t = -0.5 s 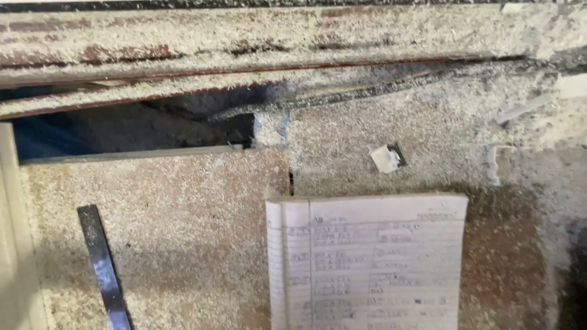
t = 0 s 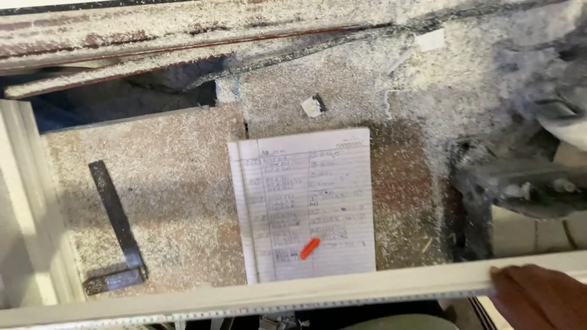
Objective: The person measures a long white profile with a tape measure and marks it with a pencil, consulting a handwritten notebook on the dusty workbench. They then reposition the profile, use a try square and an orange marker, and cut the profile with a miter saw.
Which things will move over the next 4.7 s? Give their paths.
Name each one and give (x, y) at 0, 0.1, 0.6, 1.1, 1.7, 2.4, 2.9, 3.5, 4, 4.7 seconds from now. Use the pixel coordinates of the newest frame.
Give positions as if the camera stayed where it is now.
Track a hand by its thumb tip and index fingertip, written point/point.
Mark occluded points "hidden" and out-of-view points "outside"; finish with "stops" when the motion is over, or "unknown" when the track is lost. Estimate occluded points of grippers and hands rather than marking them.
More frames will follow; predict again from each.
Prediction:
long white profile: (303, 291) (304, 282) (311, 324) (301, 327) outside outside outside outside outside outside
tape measure: (257, 310) (256, 300) outside outside outside outside outside outside outside outside
right hand: (494, 305)/(493, 278) (496, 317)/(490, 278) outside/(487, 328) outside/(486, 326) outside outside outside/(483, 329) outside outside outside

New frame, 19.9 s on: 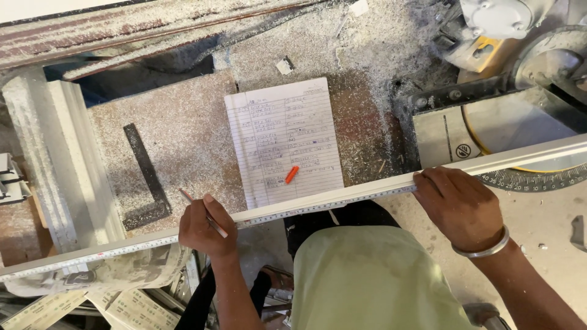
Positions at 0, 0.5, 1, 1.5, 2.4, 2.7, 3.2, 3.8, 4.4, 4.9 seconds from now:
left hand: (202, 194)/(213, 216) (201, 194)/(213, 216) (202, 195)/(214, 215) (201, 194)/(213, 216) (203, 194)/(214, 217) (202, 195)/(214, 215) (204, 193)/(216, 213) (214, 191)/(220, 201) (212, 189)/(217, 207) (216, 192)/(223, 208)

